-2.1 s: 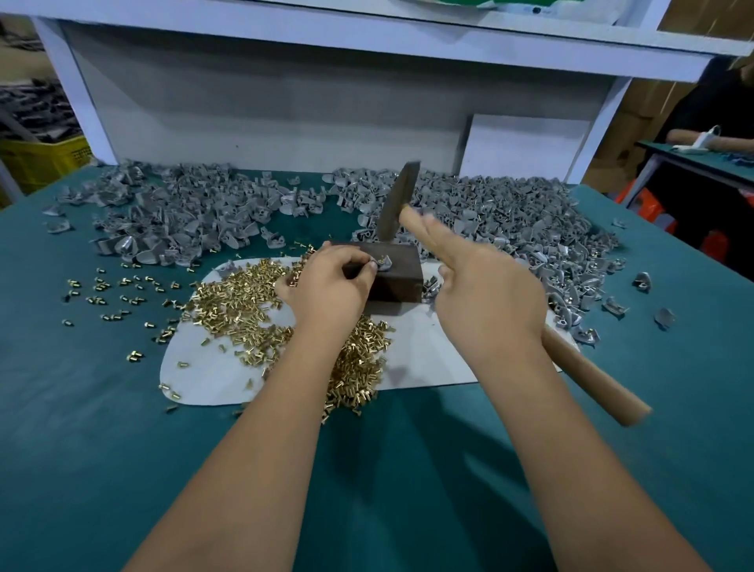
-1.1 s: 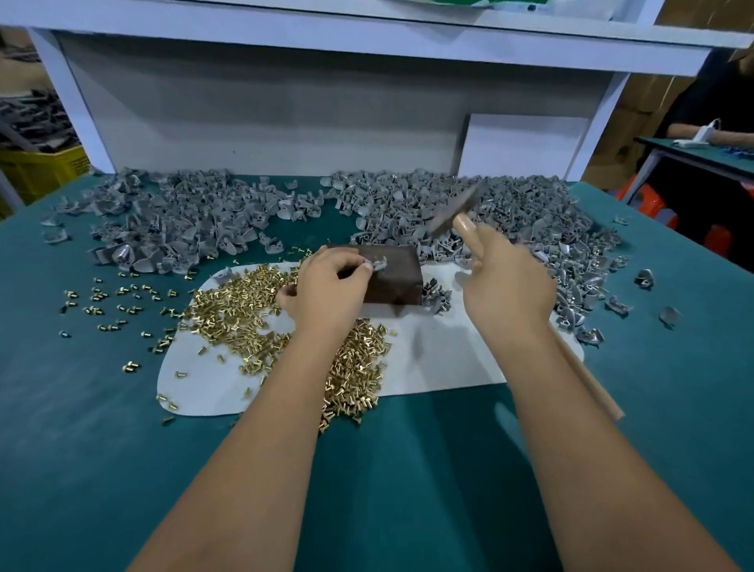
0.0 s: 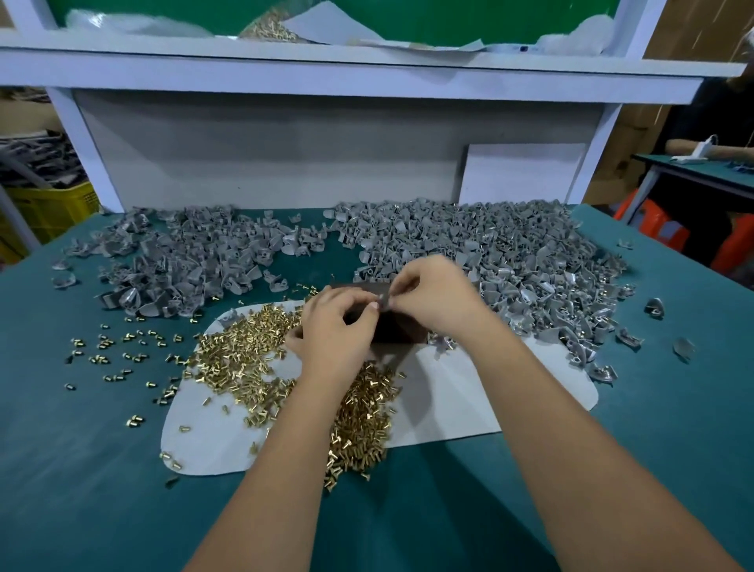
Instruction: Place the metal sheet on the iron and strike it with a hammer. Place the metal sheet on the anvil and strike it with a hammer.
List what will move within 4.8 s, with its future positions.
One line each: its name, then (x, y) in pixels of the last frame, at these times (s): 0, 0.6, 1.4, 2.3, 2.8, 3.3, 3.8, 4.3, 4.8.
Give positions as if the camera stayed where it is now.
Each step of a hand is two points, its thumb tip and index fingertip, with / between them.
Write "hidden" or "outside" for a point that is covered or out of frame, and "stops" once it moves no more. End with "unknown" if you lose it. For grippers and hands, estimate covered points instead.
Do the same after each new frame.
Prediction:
small gray metal piece: hidden hidden hidden (306, 252) (274, 251) (360, 289) (363, 301) (358, 306) (352, 305)
left hand: (371, 299)/(380, 298) (342, 300)/(366, 288) (322, 233)/(317, 213) (302, 252)/(309, 228) (265, 250)/(275, 247) (362, 292)/(366, 278) (318, 299)/(337, 275) (357, 305)/(361, 296) (335, 291)/(350, 279)
right hand: (387, 294)/(386, 295) (367, 305)/(366, 276) (346, 268)/(331, 266) (345, 293)/(338, 294) (342, 291)/(334, 290) (410, 286)/(392, 275) (341, 392)/(340, 373) (354, 374)/(340, 376) (365, 378)/(351, 374)

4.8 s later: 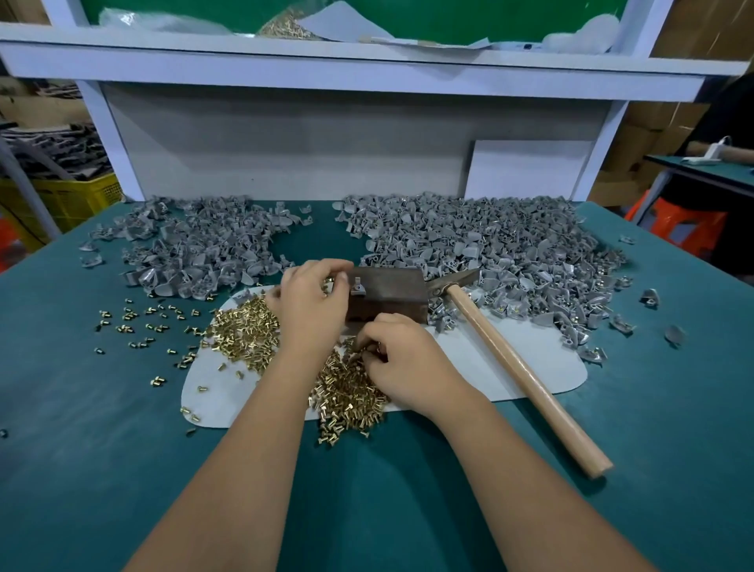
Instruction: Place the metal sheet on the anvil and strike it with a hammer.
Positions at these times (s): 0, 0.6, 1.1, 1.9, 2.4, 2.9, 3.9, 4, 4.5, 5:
left hand: (341, 272)/(355, 261) (353, 274)/(358, 260) (371, 272)/(382, 280) (352, 284)/(360, 272) (357, 287)/(366, 272) (359, 281)/(362, 279) stops
right hand: (367, 353)/(354, 348) (386, 283)/(379, 269) (381, 277)/(376, 262) (355, 332)/(348, 327) (382, 306)/(377, 302) (373, 274)/(368, 269) (369, 275)/(367, 278) stops

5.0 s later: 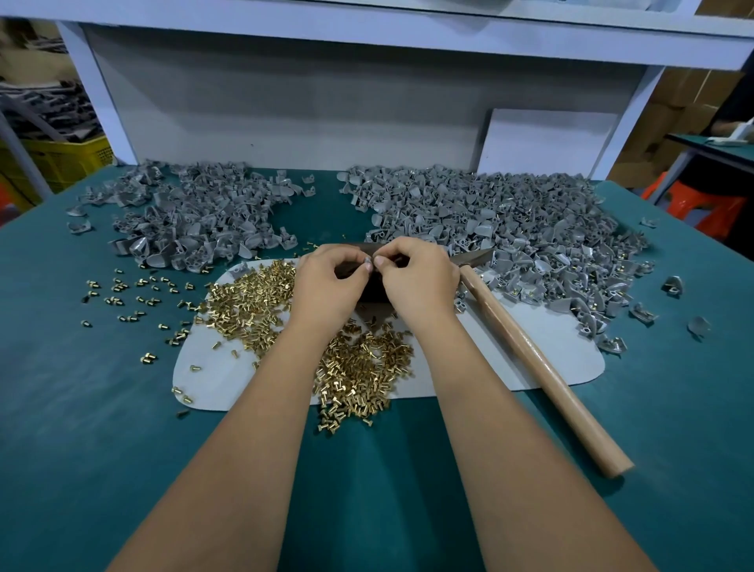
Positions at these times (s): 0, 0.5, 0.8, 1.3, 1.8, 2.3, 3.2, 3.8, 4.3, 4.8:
hammer with wooden handle: (522, 344) (522, 344) (522, 344) (522, 344) (522, 344) (522, 344) (529, 315) (499, 294) (495, 298) (492, 302)
right hand: (375, 253)/(373, 260) (375, 251)/(375, 261) (377, 252)/(374, 260) (378, 252)/(373, 258) (380, 251)/(374, 252) (377, 255)/(373, 258) (495, 282)/(513, 274) (450, 246)/(436, 194) (443, 257)/(422, 207) (440, 259)/(416, 205)

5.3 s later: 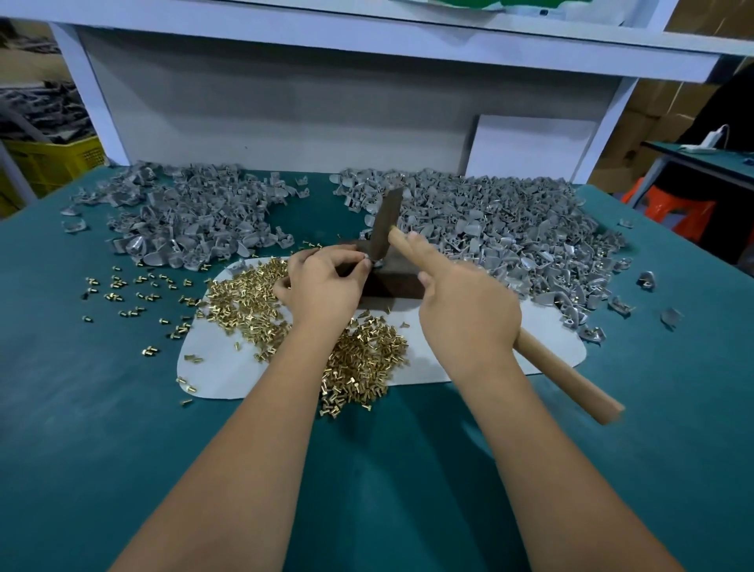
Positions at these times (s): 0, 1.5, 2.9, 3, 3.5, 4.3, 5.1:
hammer with wooden handle: (474, 301) (520, 306) (516, 338) stops
small gray metal piece: hidden hidden hidden hidden hidden (310, 237) (370, 255)
left hand: (368, 256)/(368, 257) (368, 252)/(370, 257) (332, 243)/(341, 238) (274, 244)/(283, 237) (219, 271)/(218, 249) (309, 243)/(312, 219) (372, 246)/(365, 242)
right hand: (434, 272)/(415, 220) (488, 273)/(496, 248) (398, 249)/(414, 208) (385, 245)/(387, 210) (277, 327)/(271, 304) (290, 333)/(285, 335) (395, 238)/(389, 237)

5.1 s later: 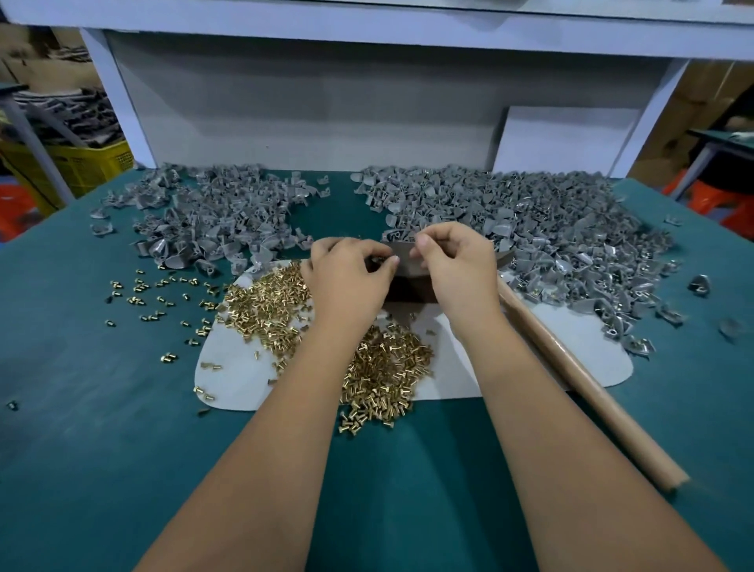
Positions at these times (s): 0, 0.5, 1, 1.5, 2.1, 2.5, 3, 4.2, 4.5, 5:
left hand: (395, 249)/(388, 244) (404, 237)/(406, 231) (353, 224)/(358, 223) (300, 239)/(288, 224) (389, 260)/(391, 246) (390, 263)/(389, 246) (389, 260)/(385, 256) (392, 260)/(394, 255) stops
right hand: (420, 240)/(414, 240) (409, 241)/(403, 243) (411, 238)/(407, 239) (435, 237)/(428, 235) (413, 246)/(406, 250) (400, 252)/(397, 255) (397, 252)/(394, 256) (400, 258)/(396, 259) (399, 253)/(396, 260) (420, 247)/(402, 246)

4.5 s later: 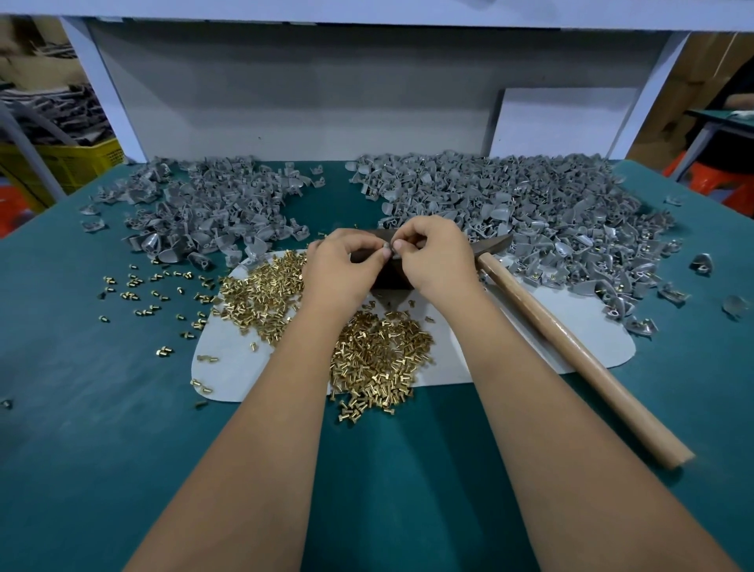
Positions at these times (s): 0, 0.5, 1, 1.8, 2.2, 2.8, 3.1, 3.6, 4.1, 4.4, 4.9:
hammer with wooden handle: (556, 335) (556, 335) (556, 335) (556, 335) (556, 335) (556, 335) (559, 331) (540, 279) (514, 282) (509, 291) (512, 287)
right hand: (396, 239)/(392, 246) (417, 232)/(398, 232) (394, 241)/(390, 244) (394, 240)/(390, 245) (425, 223)/(407, 213) (417, 228)/(406, 215) (506, 281)/(520, 282) (496, 246)/(494, 200) (463, 257)/(445, 183) (461, 264)/(437, 189) (464, 270)/(442, 194)

